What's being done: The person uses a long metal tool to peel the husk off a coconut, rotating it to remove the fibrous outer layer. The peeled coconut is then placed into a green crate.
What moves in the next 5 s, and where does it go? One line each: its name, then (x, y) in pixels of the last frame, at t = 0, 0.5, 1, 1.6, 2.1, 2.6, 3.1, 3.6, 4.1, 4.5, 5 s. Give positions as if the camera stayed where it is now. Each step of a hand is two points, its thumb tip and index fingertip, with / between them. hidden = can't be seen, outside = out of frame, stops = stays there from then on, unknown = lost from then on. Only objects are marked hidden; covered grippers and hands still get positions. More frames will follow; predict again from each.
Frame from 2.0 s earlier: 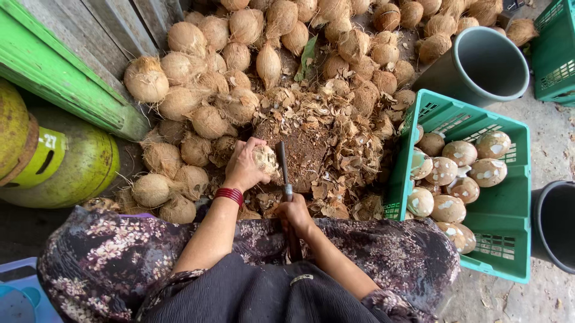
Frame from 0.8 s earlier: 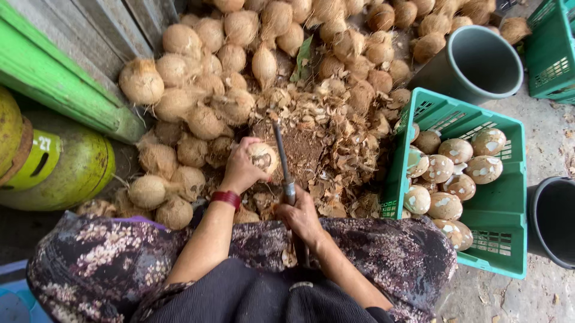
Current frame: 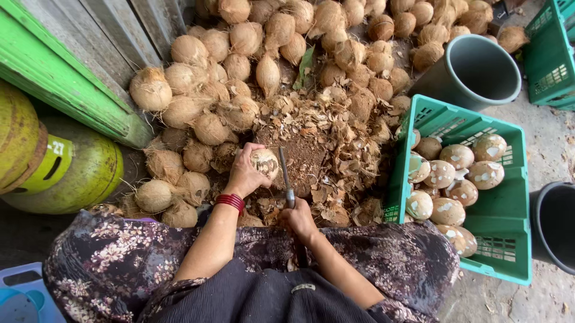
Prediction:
metal hatchet with wooden handle: (290, 196) (280, 199) (292, 195) (292, 164) (292, 164) (292, 164) (292, 164) (291, 162) (297, 193) (303, 193) (283, 199)
left hand: (271, 183)/(261, 147) (271, 184)/(266, 152) (269, 185)/(260, 150) (275, 177)/(257, 145) (274, 181)/(260, 147) (273, 188)/(260, 152) (275, 171)/(264, 149) (268, 188)/(257, 150) (265, 184)/(251, 142) (267, 184)/(254, 145) (271, 183)/(258, 149)
right hand: (282, 212)/(282, 206) (275, 218)/(277, 214) (281, 212)/(284, 214) (250, 236)/(239, 208) (246, 232)/(234, 203) (235, 277)/(209, 245) (243, 242)/(216, 219) (289, 200)/(298, 180) (285, 214)/(286, 210) (288, 215)/(291, 212) (276, 209)/(278, 207)

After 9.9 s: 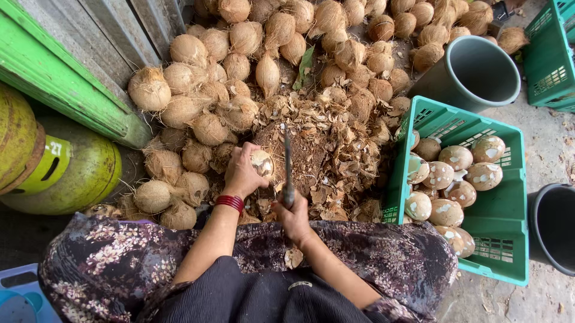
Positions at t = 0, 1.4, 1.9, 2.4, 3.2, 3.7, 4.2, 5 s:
left hand: (266, 182)/(256, 148) (267, 183)/(257, 150) (264, 187)/(254, 151) (264, 185)/(259, 149) (264, 185)/(258, 151) (262, 182)/(261, 146) (255, 175)/(264, 149) (259, 187)/(259, 148)

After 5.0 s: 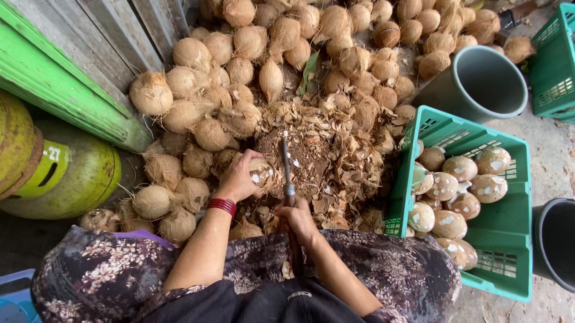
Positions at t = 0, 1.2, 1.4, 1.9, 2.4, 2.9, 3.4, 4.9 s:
metal hatchet with wooden handle: (290, 191) (281, 201) (280, 202) (284, 201) (286, 203) (280, 199) (281, 196) (288, 198)
left hand: (260, 195)/(260, 156) (264, 192)/(259, 158) (267, 192)/(257, 159) (263, 194)/(261, 162) (262, 193)/(260, 162) (259, 190)/(257, 152) (250, 189)/(259, 151) (254, 193)/(264, 157)
right hand: (279, 209)/(283, 208) (274, 217)/(277, 214) (270, 222)/(274, 219) (271, 222)/(275, 220) (275, 224)/(278, 222) (275, 214)/(279, 210) stops

